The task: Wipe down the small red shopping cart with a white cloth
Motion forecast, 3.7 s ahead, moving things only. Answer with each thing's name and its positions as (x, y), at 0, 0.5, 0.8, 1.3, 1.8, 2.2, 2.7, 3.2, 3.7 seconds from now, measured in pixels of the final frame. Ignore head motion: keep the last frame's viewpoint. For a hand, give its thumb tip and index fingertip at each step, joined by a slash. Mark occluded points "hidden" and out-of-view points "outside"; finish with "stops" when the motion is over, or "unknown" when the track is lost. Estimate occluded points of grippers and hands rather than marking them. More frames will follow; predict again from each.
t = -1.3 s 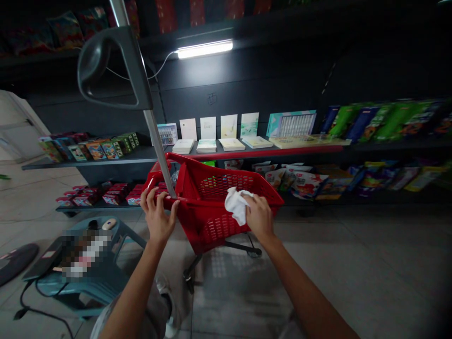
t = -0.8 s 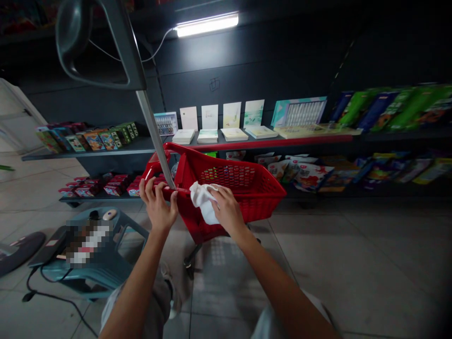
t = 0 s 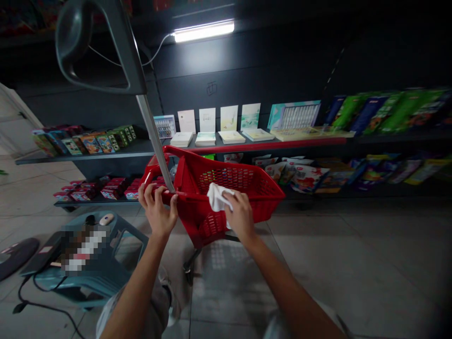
white cloth: (220, 199) (234, 200) (274, 197) (207, 207) (190, 222) (243, 203) (225, 213) (203, 222) (269, 200)
left hand: (175, 196)/(167, 190) (177, 194)/(170, 188) (182, 193)/(174, 186) (179, 194)/(178, 188) (179, 192)/(177, 185) (179, 193)/(177, 185) (187, 194)/(178, 186) stops
right hand: (229, 203)/(221, 193) (244, 203)/(237, 197) (280, 199)/(285, 196) (212, 210)/(213, 202) (197, 225)/(193, 228) (253, 204)/(247, 198) (226, 212)/(229, 207) (213, 224)/(204, 217) (271, 204)/(274, 201)

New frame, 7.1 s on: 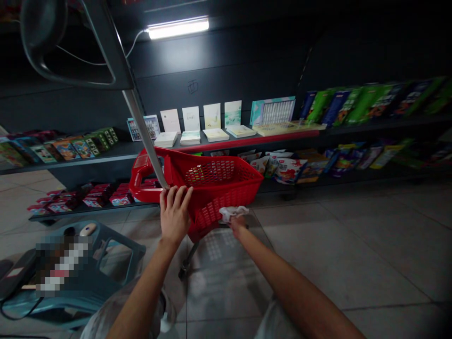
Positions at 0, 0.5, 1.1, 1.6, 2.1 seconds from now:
small red shopping cart: (203, 188) (205, 190) (201, 190) (199, 194) (193, 195)
white cloth: hidden (188, 236) (234, 205) (243, 188) (245, 197)
left hand: (185, 208)/(193, 188) (184, 207)/(190, 188) (183, 207)/(188, 190) (176, 204)/(180, 192) (167, 199)/(170, 189)

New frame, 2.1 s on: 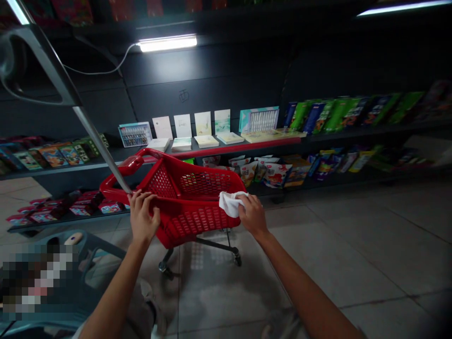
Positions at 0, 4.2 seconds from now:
left hand: (155, 207)/(157, 196) (209, 229)/(200, 227)

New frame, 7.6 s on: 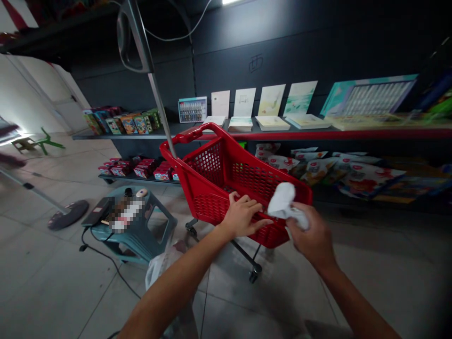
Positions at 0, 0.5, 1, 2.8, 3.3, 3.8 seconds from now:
small red shopping cart: (230, 184) (236, 192) (245, 200) (256, 198) stops
white cloth: (285, 203) (271, 233) (285, 239) (240, 178) (246, 151) (250, 184)
left hand: (272, 223)/(261, 215) (259, 227)/(250, 225) (239, 215)/(229, 221) (222, 208)/(226, 187) (225, 209)/(229, 187) (224, 208)/(228, 190)
right hand: (292, 217)/(291, 207) (285, 240)/(275, 237) (301, 237)/(292, 234) (240, 182)/(234, 176) (252, 151)/(251, 144) (258, 176)/(260, 175)

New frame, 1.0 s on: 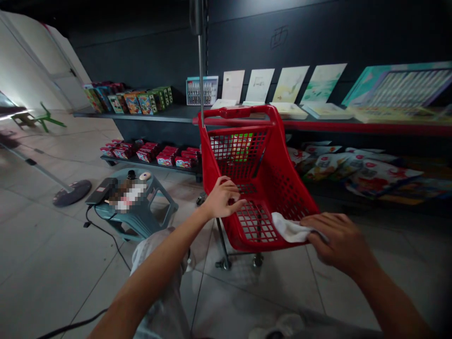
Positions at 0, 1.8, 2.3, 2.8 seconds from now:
small red shopping cart: (253, 188) (265, 187) stops
white cloth: (291, 229) (246, 167) (257, 138) (256, 173)
left hand: (247, 203)/(235, 208) (228, 195)/(233, 174) (231, 196)/(236, 174) (230, 195)/(235, 178)
right hand: (309, 228)/(299, 225) (246, 171)/(240, 164) (264, 138)/(263, 131) (266, 166)/(268, 165)

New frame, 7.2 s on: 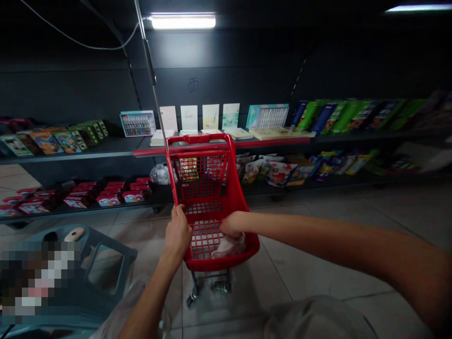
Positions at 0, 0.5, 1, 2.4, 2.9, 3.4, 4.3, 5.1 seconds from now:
small red shopping cart: (208, 205) (210, 206) (208, 211) (235, 197) (233, 195) (234, 195) (232, 194) (225, 194)
white cloth: hidden (219, 186) hidden (227, 208) (290, 170) (237, 230) (246, 220) hidden
left hand: (182, 222)/(185, 207) (180, 221)/(186, 211) (171, 220)/(181, 211) (225, 237)/(220, 234) (221, 226)/(218, 227) (225, 222)/(218, 235) (218, 219)/(212, 232) (205, 219)/(195, 230)

